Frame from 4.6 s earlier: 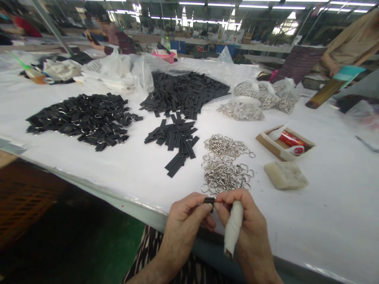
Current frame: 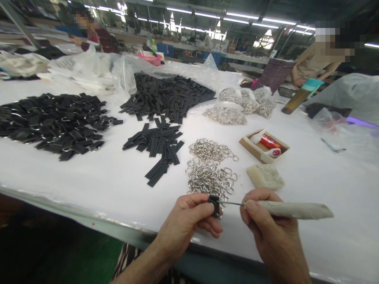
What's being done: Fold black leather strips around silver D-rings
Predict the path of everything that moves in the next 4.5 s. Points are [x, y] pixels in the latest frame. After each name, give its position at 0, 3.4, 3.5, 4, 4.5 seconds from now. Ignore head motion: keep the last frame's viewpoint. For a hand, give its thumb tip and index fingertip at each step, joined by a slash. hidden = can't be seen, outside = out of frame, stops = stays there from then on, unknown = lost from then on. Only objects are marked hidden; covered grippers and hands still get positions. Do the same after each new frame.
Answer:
awl with white wrapped handle: [287, 210] hidden [240, 222] [241, 225] [242, 227]
small bunch of black leather strips: [158, 170] [158, 170] [163, 163] [163, 171] [157, 176]
left hand: [218, 205]/[220, 212] [147, 168]/[151, 162] [168, 172]/[172, 162] [171, 177]/[175, 172] [160, 183]/[163, 169]

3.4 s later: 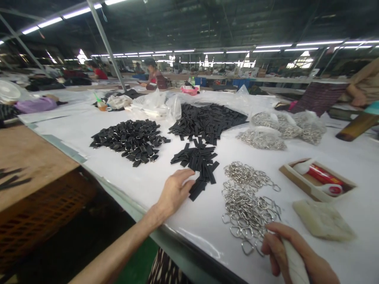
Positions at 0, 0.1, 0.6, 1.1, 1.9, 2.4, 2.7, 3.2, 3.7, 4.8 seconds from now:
awl with white wrapped handle: hidden [292, 261] [293, 266] [296, 269] [291, 270] [258, 275] [254, 262] [249, 257] [268, 254] [256, 245]
black leather strip: hidden hidden hidden hidden hidden hidden [205, 185] [210, 195] [229, 227] [234, 228]
small bunch of black leather strips: [198, 186] [204, 178] [203, 185] [200, 189] [199, 180] [198, 178] [198, 180] [196, 189] stops
left hand: [193, 180]/[196, 175] [209, 186]/[212, 178] [211, 192]/[213, 188] [204, 195]/[206, 183] [211, 192]/[206, 189] [201, 192]/[207, 191] [195, 189]/[206, 178] [212, 191]/[214, 189] [234, 227]/[236, 224] [231, 232]/[239, 210]

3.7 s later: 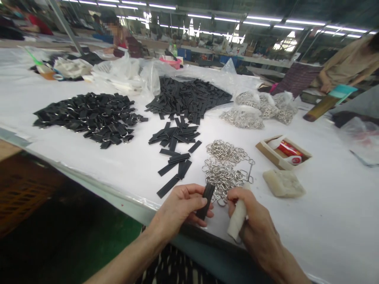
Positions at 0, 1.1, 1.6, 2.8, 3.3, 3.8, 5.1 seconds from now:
awl with white wrapped handle: [238, 217] [229, 212] [234, 214] hidden hidden [241, 217] [234, 210]
silver D-ring: hidden [214, 190] [213, 198] [206, 205] hidden hidden [209, 188]
left hand: [210, 199]/[212, 197] [207, 204]/[216, 184] [212, 206]/[212, 184] [205, 198]/[201, 198] [210, 202]/[205, 198] [211, 195]/[220, 210] [214, 201]/[219, 205]
right hand: [235, 209]/[228, 204] [226, 202]/[217, 211] [224, 200]/[222, 200] unknown

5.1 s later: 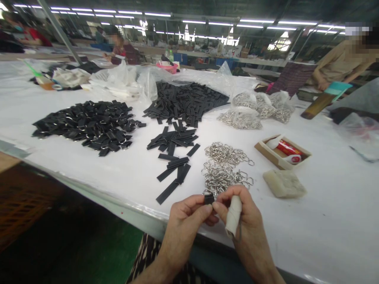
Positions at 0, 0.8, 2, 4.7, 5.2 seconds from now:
awl with white wrapped handle: [234, 215] [232, 215] [230, 215] [357, 208] [311, 212]
black leather strip: [209, 200] [210, 203] [209, 201] [228, 200] [228, 201]
silver D-ring: [208, 192] [209, 195] [208, 194] [233, 204] [234, 207]
left hand: [214, 205]/[219, 209] [212, 207]/[216, 211] [213, 204]/[218, 209] [238, 200]/[234, 205] [234, 203]/[234, 206]
right hand: [217, 201]/[224, 203] [218, 204]/[222, 202] [216, 202]/[220, 202] [323, 184]/[317, 195] [279, 194]/[275, 209]

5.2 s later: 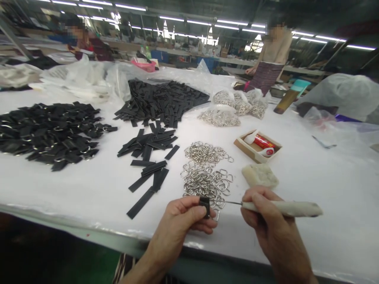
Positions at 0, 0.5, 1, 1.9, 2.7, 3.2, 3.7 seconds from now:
awl with white wrapped handle: [278, 208] [260, 206] [253, 197] [275, 202] [230, 234] [224, 235] [235, 231]
black leather strip: [204, 207] [205, 209] [204, 210] [202, 210] [201, 205] [199, 207] [124, 172]
silver D-ring: [210, 212] [210, 215] [209, 217] [207, 219] [205, 215] [201, 216] [130, 176]
left hand: [210, 207]/[211, 211] [209, 209]/[213, 213] [209, 209]/[213, 218] [207, 209]/[210, 222] [205, 208]/[210, 210] [205, 211]/[207, 217] [121, 178]/[116, 172]
right hand: [250, 193]/[248, 208] [235, 193]/[234, 209] [231, 189]/[229, 203] [250, 188]/[245, 197] [211, 207]/[213, 208] [211, 209]/[213, 216] [214, 210]/[218, 213]

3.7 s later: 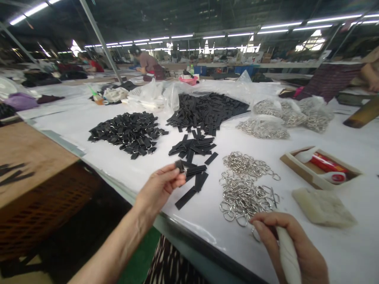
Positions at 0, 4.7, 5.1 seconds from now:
awl with white wrapped handle: [288, 253] [281, 214] [275, 216]
left hand: [177, 171]/[175, 165] [201, 185]/[206, 190] [197, 186]/[199, 184]
right hand: [260, 223]/[264, 226] [253, 197]/[255, 208] [250, 198]/[253, 208]

